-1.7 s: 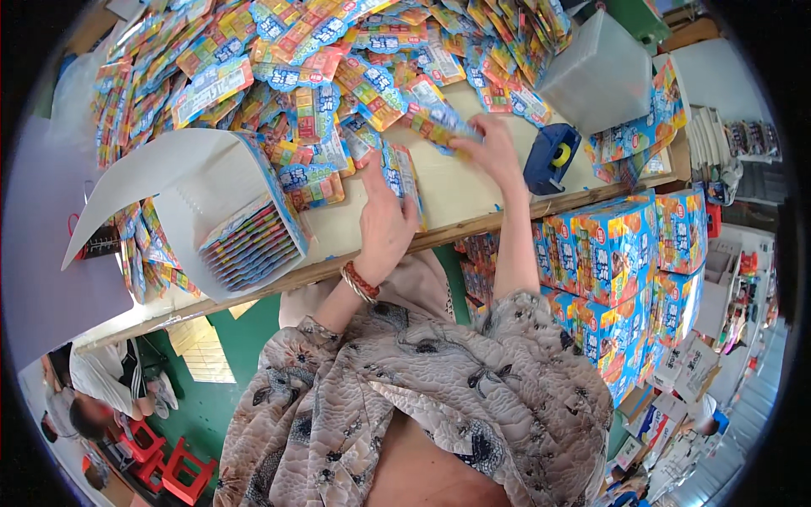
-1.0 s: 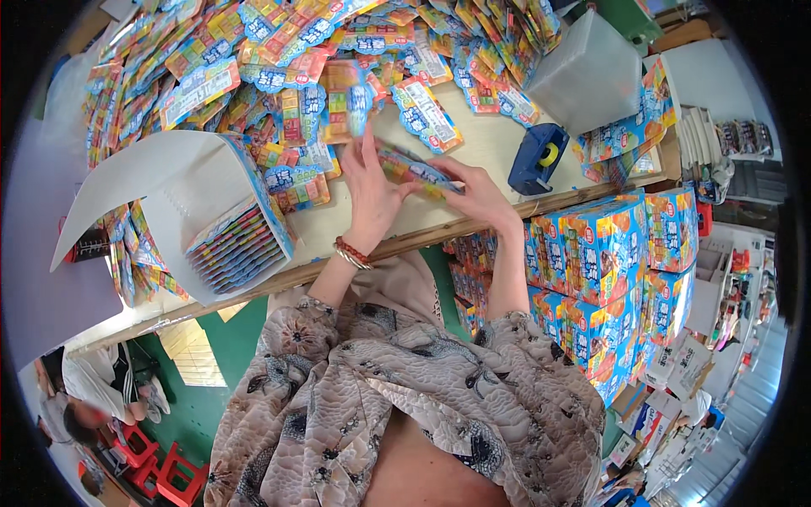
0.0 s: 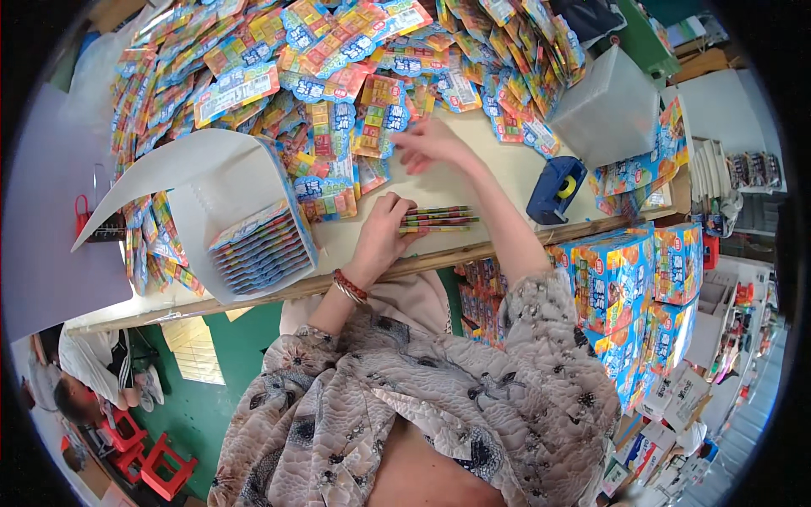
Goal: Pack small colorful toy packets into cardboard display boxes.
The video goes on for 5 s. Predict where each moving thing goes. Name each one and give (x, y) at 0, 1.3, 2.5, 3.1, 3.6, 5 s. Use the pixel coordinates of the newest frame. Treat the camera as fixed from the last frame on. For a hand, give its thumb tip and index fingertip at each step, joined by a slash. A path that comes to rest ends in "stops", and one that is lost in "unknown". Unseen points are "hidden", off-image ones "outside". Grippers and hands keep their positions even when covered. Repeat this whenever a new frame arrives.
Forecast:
colorful packet: hidden hidden (441, 166) (428, 207) hidden hidden
left hand: (417, 233)/(410, 206) (417, 232)/(402, 197) (410, 243)/(399, 209) (414, 241)/(388, 182) (417, 244)/(388, 183) (415, 254)/(399, 202)
right hand: (396, 138)/(400, 148) (492, 122)/(483, 118) (449, 164)/(445, 130) (464, 213)/(440, 191) (429, 174)/(421, 172) (464, 183)/(463, 165)

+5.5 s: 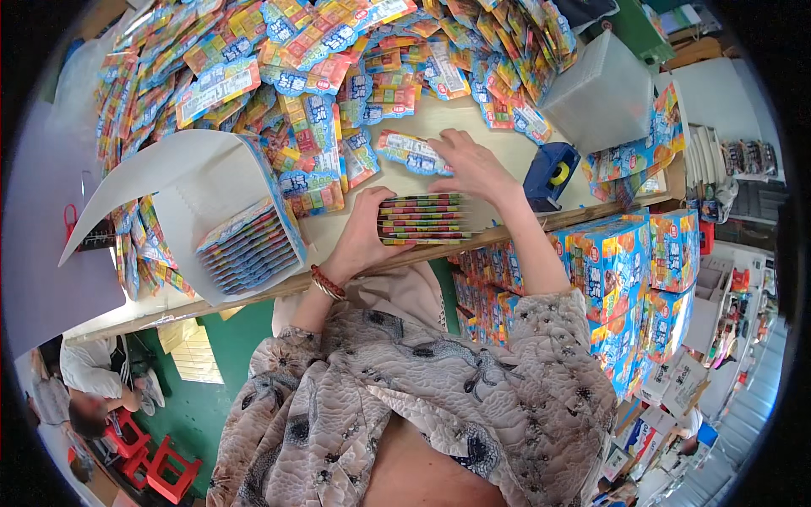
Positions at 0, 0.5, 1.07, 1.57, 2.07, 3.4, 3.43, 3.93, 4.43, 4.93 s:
stack of colorful packets: (422, 219) (423, 208) stops
colorful packet: hidden hidden (453, 138) (426, 167) hidden hidden hidden hidden hidden hidden
left hand: (410, 248)/(393, 194) (410, 242)/(380, 173) (404, 244)/(388, 180) (408, 242)/(372, 163) (412, 235)/(370, 157) (412, 244)/(367, 163) stops
right hand: (445, 169)/(435, 145) (414, 109)/(424, 130) (459, 116)/(459, 110) (476, 164)/(446, 155) (491, 180)/(462, 159) (470, 202)/(461, 177) (469, 202)/(461, 177) (467, 194)/(461, 176) stops

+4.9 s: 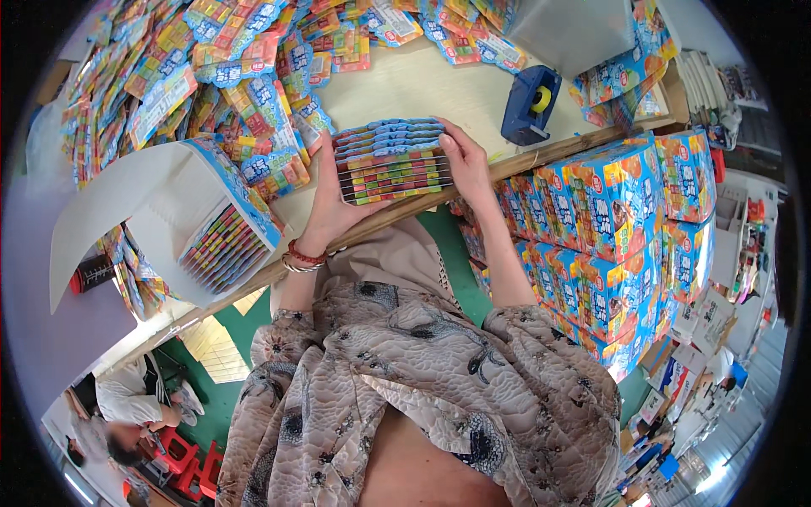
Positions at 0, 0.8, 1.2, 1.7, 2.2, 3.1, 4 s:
colorful cardboard display box: (208, 224) (208, 224) (208, 224) (208, 224) (208, 224) (219, 224) (403, 108)
stack of colorful packets: (393, 161) (372, 179) (186, 196) (209, 183) (210, 176) (405, 79) (405, 79)
left hand: (393, 204)/(327, 130) (323, 241)/(259, 185) (187, 243)/(126, 215) (202, 219)/(149, 180) (195, 215)/(172, 176) (179, 255)/(165, 236) (329, 111)/(332, 82)
right hand: (441, 137)/(435, 118) (379, 213)/(371, 123) (222, 208)/(171, 146) (234, 188)/(194, 147) (232, 193)/(187, 146) (261, 166)/(237, 119) (446, 53)/(447, 54)

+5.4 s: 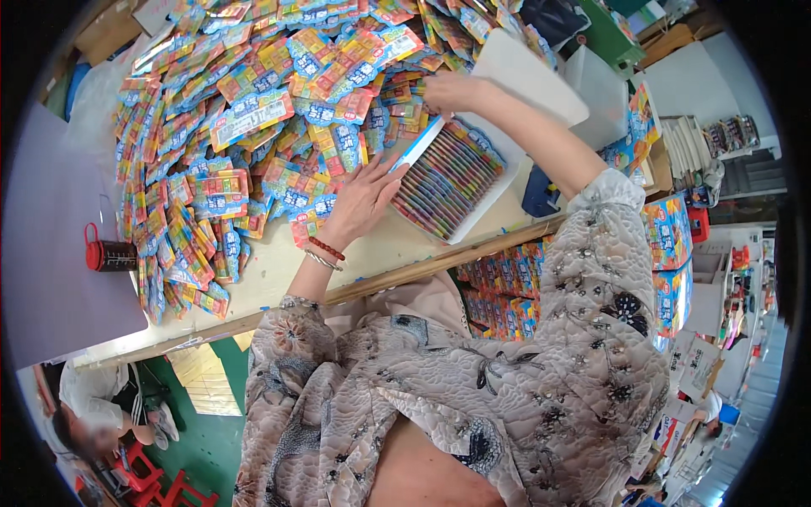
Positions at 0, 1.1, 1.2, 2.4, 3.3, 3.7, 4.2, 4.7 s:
left hand: (400, 186)/(407, 165) (436, 248)/(445, 220) (436, 247)/(445, 220) (431, 117)/(437, 102) (406, 197)/(421, 161) (402, 210)/(413, 191) (408, 215)/(427, 198) (415, 220)/(431, 205)
right hand: (451, 122)/(451, 112) (448, 208)/(503, 190) (452, 201)/(503, 187) (497, 132)/(489, 121) (482, 220)/(487, 188) (477, 228)/(477, 205) (464, 235)/(470, 214) (455, 235)/(463, 221)

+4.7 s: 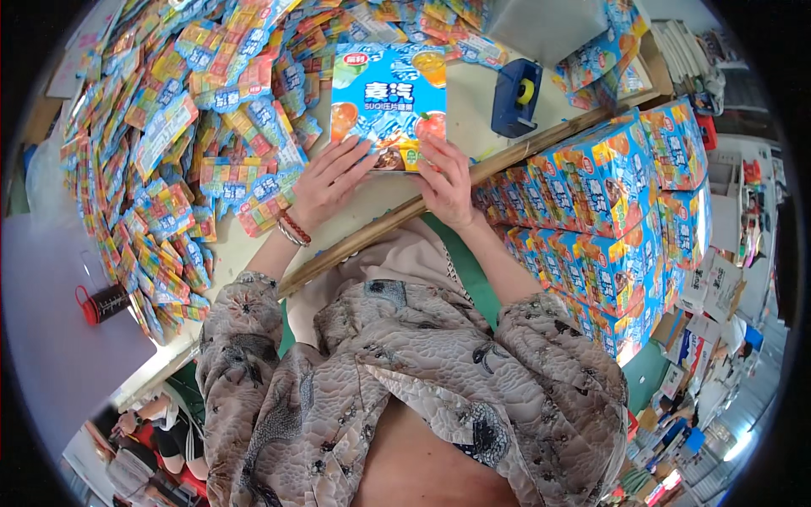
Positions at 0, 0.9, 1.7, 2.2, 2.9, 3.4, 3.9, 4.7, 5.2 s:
colorful cardboard display box: (389, 109) (391, 108) (397, 107) (397, 106) (396, 102) (395, 104) (732, 318) (686, 287) (714, 323)
left hand: (362, 175)/(373, 156) (388, 173)/(398, 149) (402, 166)/(407, 147) (401, 169)/(420, 145) (400, 167)/(412, 144) (367, 169)/(344, 131) unknown
right hand: (416, 179)/(417, 163) (524, 99)/(524, 109) (496, 135)/(492, 140) (418, 168)/(413, 174) (469, 160)/(464, 160) (443, 125)/(440, 108) (709, 350)/(717, 330) (692, 298)/(688, 287) (635, 62)/(654, 48)

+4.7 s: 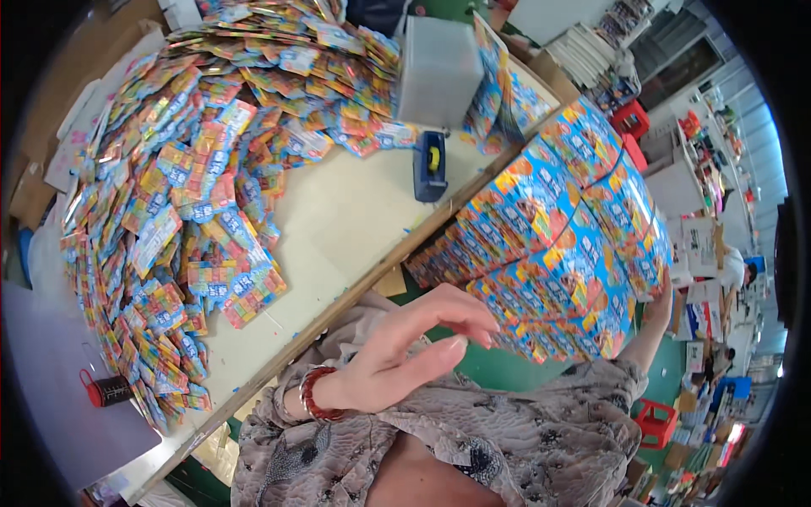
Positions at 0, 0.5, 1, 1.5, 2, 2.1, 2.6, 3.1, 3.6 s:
colorful cardboard display box: (488, 82) (488, 82) (490, 54) (139, 136) (194, 269) (195, 280) (210, 262) (256, 286) (336, 217)
left hand: (462, 360)/(491, 332) (459, 344)/(468, 327) (411, 325)/(424, 307) (413, 236)/(341, 161) (205, 292)/(196, 283) (186, 303)/(181, 293) (165, 287)/(144, 290) (258, 345)/(254, 335) (332, 285)/(307, 285)
right hand: (663, 268)/(656, 261) (521, 89)/(535, 67) (505, 14)/(513, 20) (208, 100)/(220, 94) (221, 269)/(204, 259) (228, 244)/(206, 232) (248, 262)/(251, 257) (270, 222)/(260, 218) (384, 156)/(379, 140)

